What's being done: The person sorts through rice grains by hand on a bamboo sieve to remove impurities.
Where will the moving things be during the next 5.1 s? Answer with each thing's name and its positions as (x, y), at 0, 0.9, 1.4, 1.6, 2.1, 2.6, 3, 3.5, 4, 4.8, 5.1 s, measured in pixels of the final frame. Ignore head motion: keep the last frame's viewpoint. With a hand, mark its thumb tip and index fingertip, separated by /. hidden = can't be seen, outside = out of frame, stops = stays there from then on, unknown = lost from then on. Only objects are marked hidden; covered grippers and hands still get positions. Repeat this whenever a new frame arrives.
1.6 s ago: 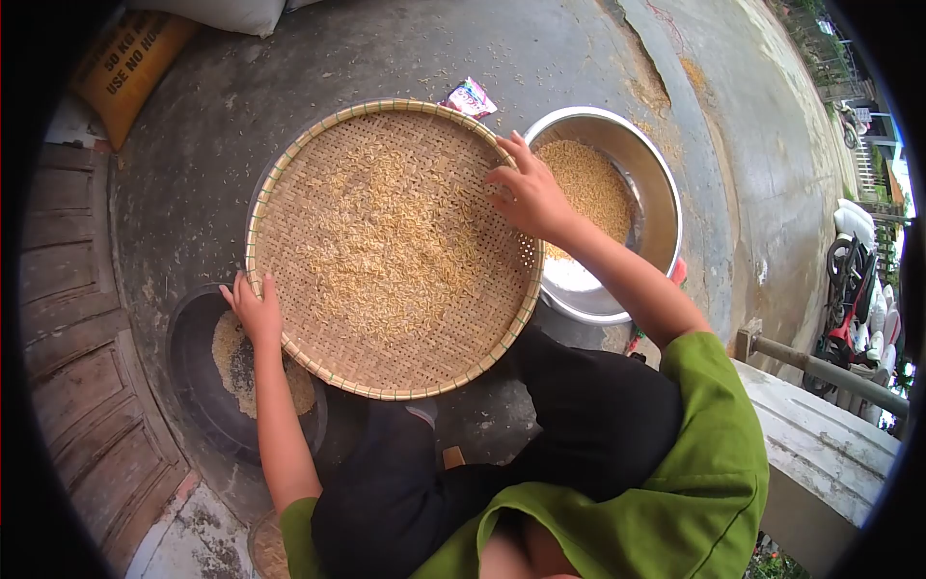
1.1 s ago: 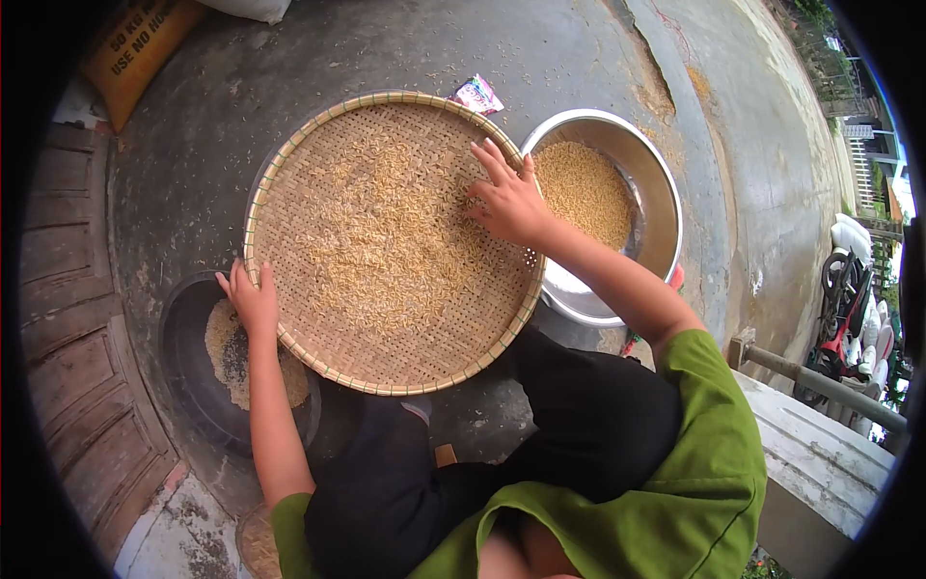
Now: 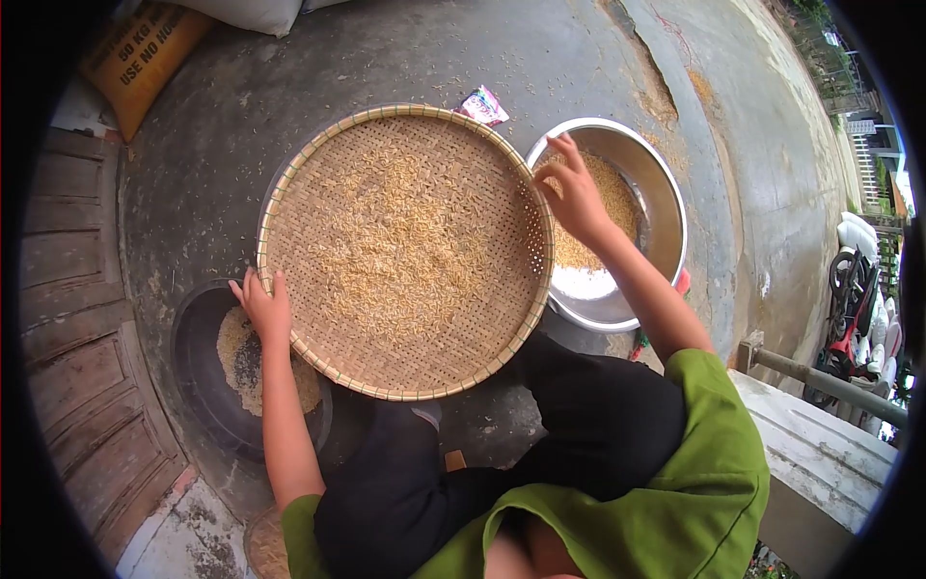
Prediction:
right hand: (538, 185)/(542, 184) (482, 216)/(472, 192) (479, 206)/(478, 198) (479, 206)/(480, 199) (475, 206)/(472, 198) (472, 206)/(475, 202) (517, 180)/(520, 176) (497, 197)/(489, 185) (474, 216)/(468, 208) (502, 185)/(506, 180) (541, 169)/(554, 163)

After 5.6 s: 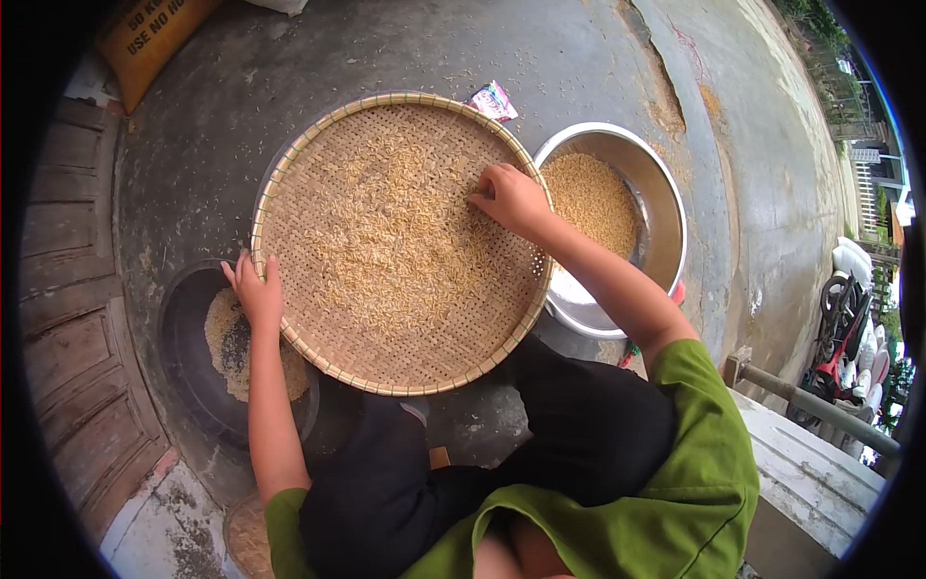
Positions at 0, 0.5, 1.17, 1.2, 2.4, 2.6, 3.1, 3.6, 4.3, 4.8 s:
right hand: (478, 198)/(487, 189) (480, 192)/(488, 187) (479, 192)/(488, 190) (479, 192)/(487, 190) (566, 184)/(571, 176) (605, 213)/(612, 203) (500, 189)/(501, 183) (485, 197)/(491, 194) (502, 207)/(494, 196) (495, 208)/(495, 205)

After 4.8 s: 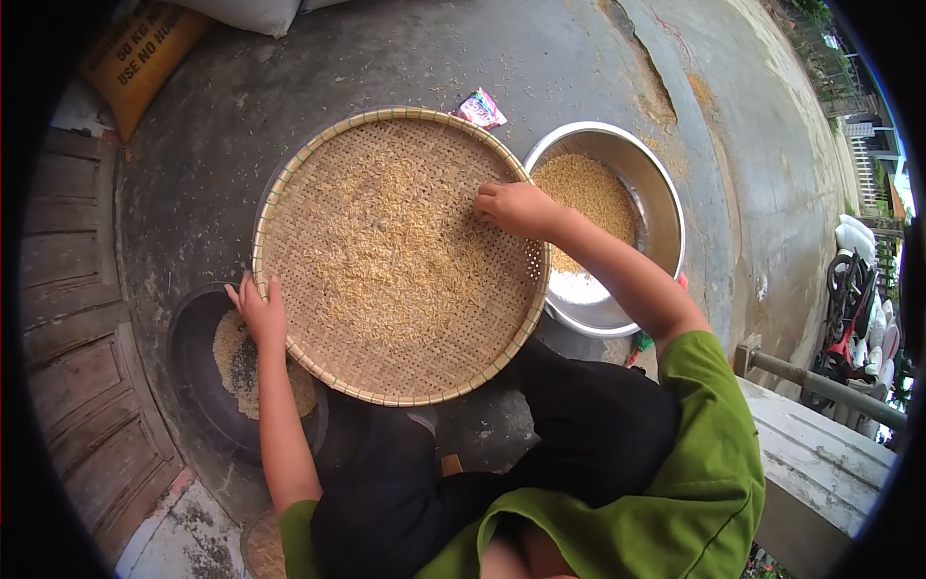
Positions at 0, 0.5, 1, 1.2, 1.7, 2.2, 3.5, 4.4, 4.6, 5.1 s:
right hand: (487, 216)/(487, 212) (571, 197)/(577, 186) (497, 224)/(498, 219) (500, 224)/(499, 221) (578, 187)/(579, 189) (467, 195)/(464, 189) (563, 190)/(570, 183) (470, 194)/(469, 189) (505, 178)/(505, 175) (475, 187)/(472, 177)

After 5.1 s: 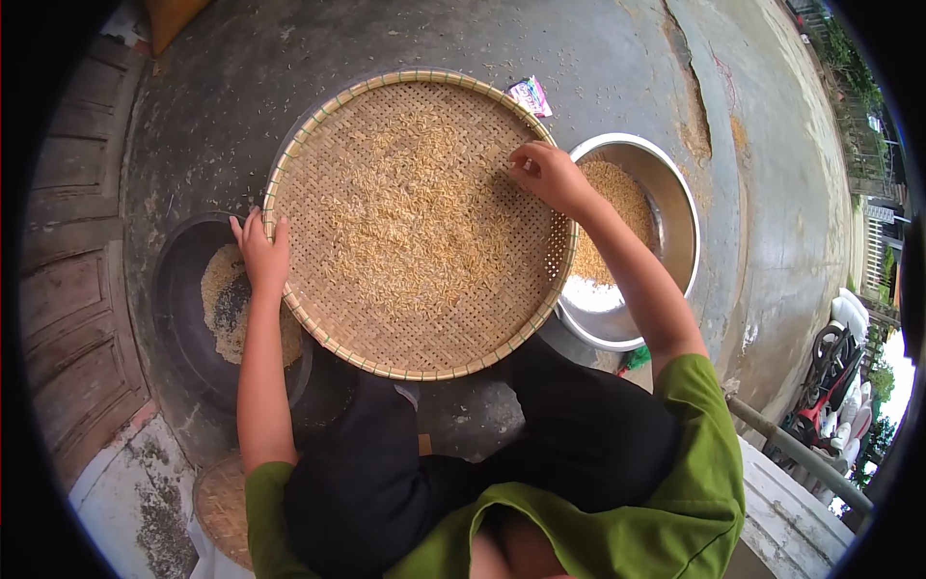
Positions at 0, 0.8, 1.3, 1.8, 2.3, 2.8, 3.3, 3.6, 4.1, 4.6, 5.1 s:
right hand: (516, 171)/(515, 160) (498, 184)/(500, 178) (502, 174)/(504, 168) (501, 180)/(504, 175) (584, 164)/(589, 160) (513, 190)/(504, 176) (498, 192)/(489, 183) (494, 191)/(488, 184) (495, 188)/(492, 184) (616, 220)/(615, 220) (516, 181)/(525, 176)

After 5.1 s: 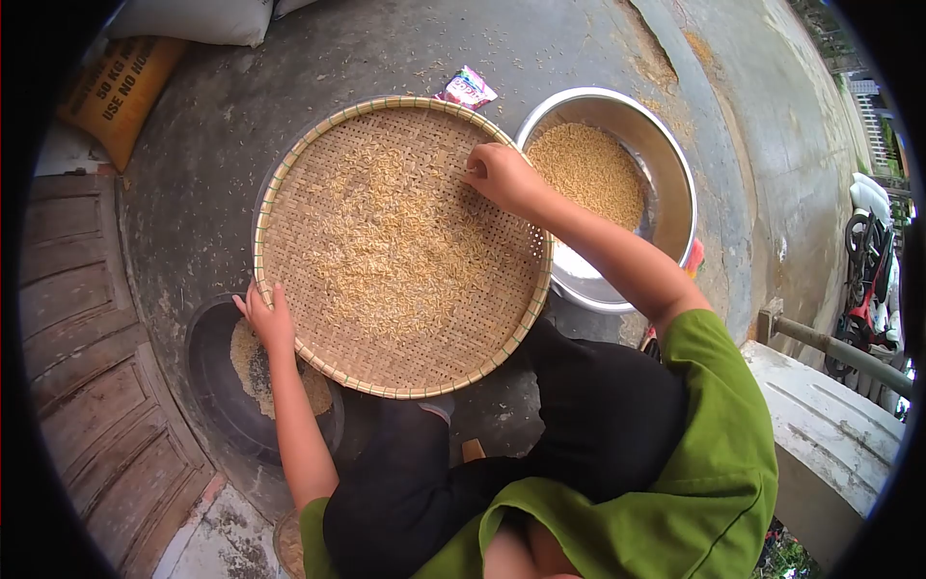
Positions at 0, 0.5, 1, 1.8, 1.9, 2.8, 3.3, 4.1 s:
right hand: (468, 179)/(475, 170) (519, 157)/(519, 155) (478, 229)/(474, 220) (523, 195)/(523, 191) (561, 178)/(560, 175) (481, 232)/(477, 224) (479, 228)/(479, 224) (579, 155)/(574, 152)

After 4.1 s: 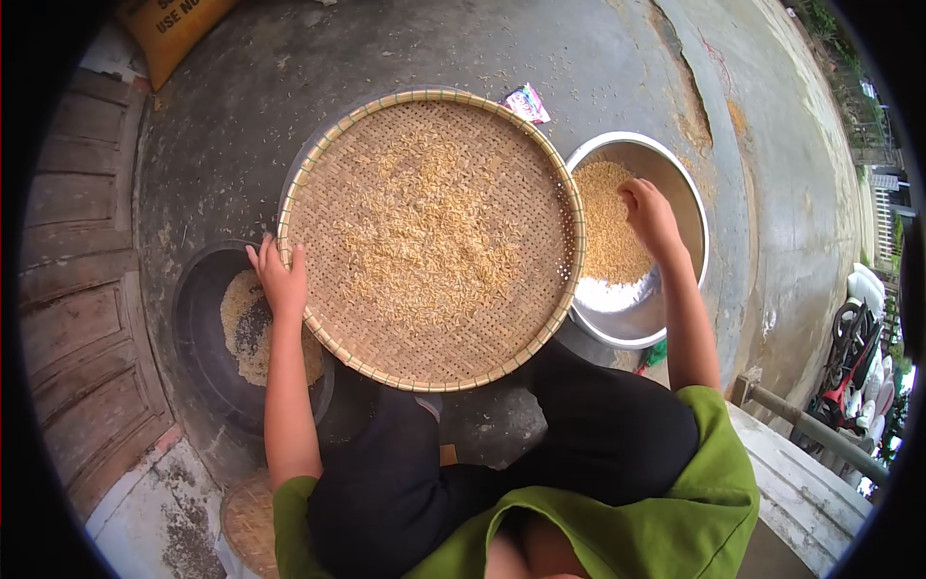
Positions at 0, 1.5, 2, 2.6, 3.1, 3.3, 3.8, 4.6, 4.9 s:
right hand: (624, 195)/(620, 191) (522, 237)/(519, 228) (516, 234)/(517, 225) (588, 205)/(587, 201) (578, 207)/(570, 197) (526, 232)/(518, 223) (519, 228)/(514, 223) (584, 212)/(577, 205) (536, 233)/(527, 225)

